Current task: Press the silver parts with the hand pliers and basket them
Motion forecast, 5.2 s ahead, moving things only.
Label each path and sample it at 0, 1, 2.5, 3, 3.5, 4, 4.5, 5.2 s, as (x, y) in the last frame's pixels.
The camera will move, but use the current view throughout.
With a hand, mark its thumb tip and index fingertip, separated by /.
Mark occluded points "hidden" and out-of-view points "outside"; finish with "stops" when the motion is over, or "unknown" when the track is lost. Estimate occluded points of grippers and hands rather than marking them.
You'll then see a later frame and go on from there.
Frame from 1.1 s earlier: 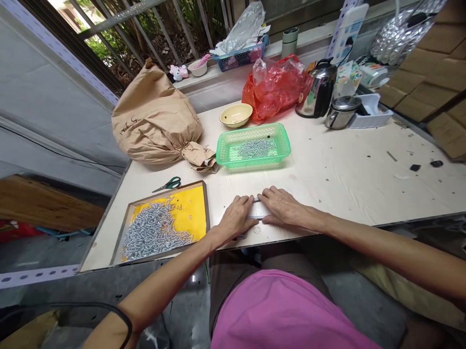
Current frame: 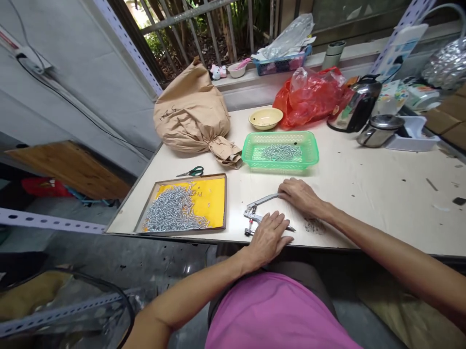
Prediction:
right hand: (280, 195)/(281, 195) (237, 189)/(234, 190) (275, 222)/(273, 221) stops

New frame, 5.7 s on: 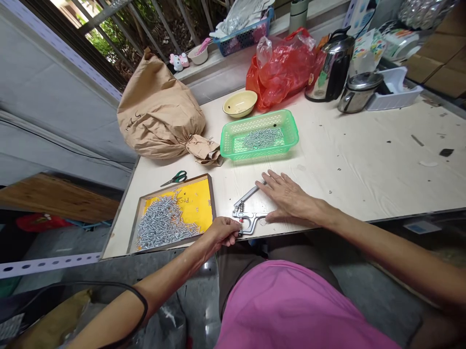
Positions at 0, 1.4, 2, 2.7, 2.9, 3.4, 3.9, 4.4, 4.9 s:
silver hand pliers: (250, 212) (261, 206) (253, 203) (245, 211) (252, 214) (244, 218) (244, 218) (244, 210) (246, 207)
small silver part: (241, 227) hidden hidden hidden hidden (228, 137) hidden hidden hidden
left hand: (247, 226)/(241, 230) (264, 216)/(262, 202) (263, 213)/(262, 199) (283, 237)/(279, 218) (285, 241)/(278, 217) (214, 218)/(218, 210) (175, 198)/(178, 200) (173, 195)/(176, 195) (238, 214)/(236, 219)
right hand: (267, 219)/(257, 186) (271, 212)/(268, 202) (267, 208)/(266, 196) (238, 213)/(238, 213) (231, 225)/(236, 226) (232, 143)/(231, 140) (254, 177)/(249, 172) (261, 220)/(256, 217) (265, 211)/(260, 211)

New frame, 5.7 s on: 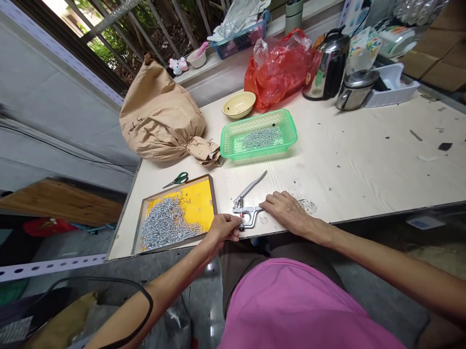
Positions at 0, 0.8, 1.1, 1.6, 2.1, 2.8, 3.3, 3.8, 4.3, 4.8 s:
silver hand pliers: (249, 206) (249, 206) (249, 205) (250, 206) (250, 206) (260, 200) (258, 196) (252, 201) (245, 208) (250, 212)
left hand: (246, 218)/(240, 225) (247, 220)/(239, 226) (246, 220)/(243, 226) (249, 218)/(243, 226) (248, 218)/(242, 227) (262, 209)/(261, 189) (260, 197)/(260, 195) (268, 212)/(269, 196) (285, 227)/(281, 211) (279, 232)/(277, 219)
right hand: (268, 209)/(263, 209) (269, 207)/(264, 209) (268, 207)/(265, 210) (267, 215)/(252, 184) (265, 212)/(259, 189) (271, 210)/(264, 191) (266, 193)/(268, 193) (265, 189)/(266, 187) (247, 196)/(247, 195) (219, 205)/(222, 207)

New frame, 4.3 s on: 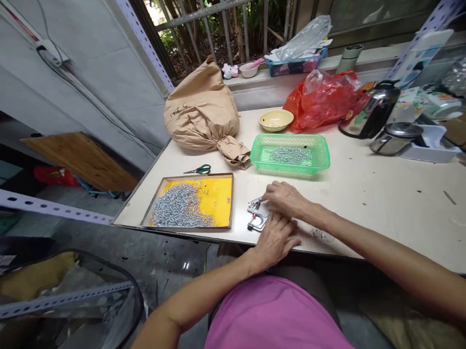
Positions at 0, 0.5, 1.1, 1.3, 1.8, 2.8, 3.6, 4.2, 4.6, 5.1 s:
silver hand pliers: (262, 213) (266, 219) (264, 216) (263, 213) (265, 210) (267, 210) (268, 209) (277, 208) (277, 207) (267, 212)
left hand: (301, 243)/(299, 227) (294, 246)/(293, 233) (198, 185)/(198, 187) (198, 184)/(199, 187) (257, 214)/(255, 218) (261, 220)/(253, 226) (258, 217)/(253, 219) (279, 214)/(278, 207) (280, 210)/(277, 208) (296, 238)/(298, 222)
right hand: (268, 202)/(267, 202) (241, 202)/(242, 205) (270, 179)/(268, 175) (273, 201)/(269, 199) (282, 220)/(283, 222) (284, 226)/(279, 195) (283, 217)/(285, 203) (287, 213)/(285, 207) (284, 208)/(284, 209) (285, 192)/(283, 193)

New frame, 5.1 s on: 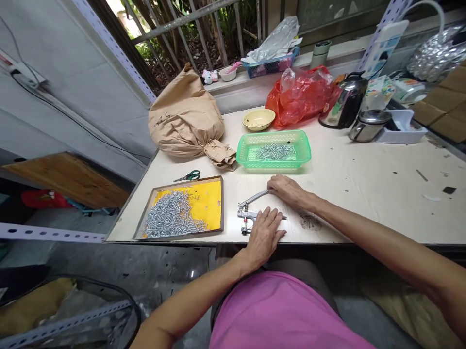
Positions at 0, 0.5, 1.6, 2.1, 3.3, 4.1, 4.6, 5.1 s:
left hand: (285, 233)/(286, 216) (286, 240)/(285, 229) (183, 190)/(185, 194) (246, 217)/(243, 223) (250, 223)/(244, 230) (263, 221)/(265, 201) (266, 212)/(264, 210) (268, 219)/(269, 204)
right hand: (272, 189)/(271, 190) (242, 226)/(245, 227) (265, 208)/(262, 210) (274, 217)/(273, 220) (271, 222)/(263, 190) (272, 221)/(267, 203) (272, 209)/(273, 208) (269, 204)/(268, 200)

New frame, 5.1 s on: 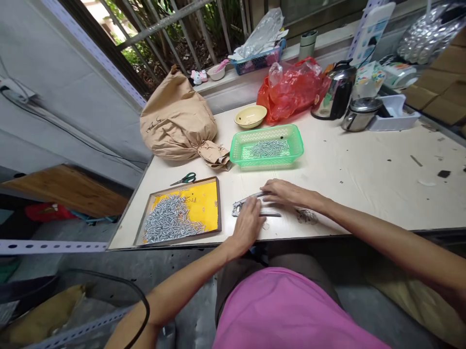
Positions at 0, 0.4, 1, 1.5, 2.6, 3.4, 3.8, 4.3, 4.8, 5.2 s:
silver hand pliers: (255, 207) (250, 213) (249, 217) (241, 216) (241, 216) (241, 216) (244, 212) (249, 208) (251, 210) (252, 212)
small silver part: hidden hidden hidden hidden hidden (198, 215) (235, 213) (240, 221) (242, 225) (244, 228)
left hand: (264, 217)/(264, 202) (283, 236)/(278, 216) (283, 242)/(280, 223) (180, 200)/(180, 200) unknown
right hand: (264, 202)/(263, 197) (260, 187)/(259, 187) (225, 225)/(226, 230) (255, 156)/(251, 145) (203, 212)/(202, 218) (200, 216)/(205, 223) (243, 215)/(248, 219) (269, 213)/(271, 215) (269, 216)/(264, 205) (262, 222)/(252, 195)

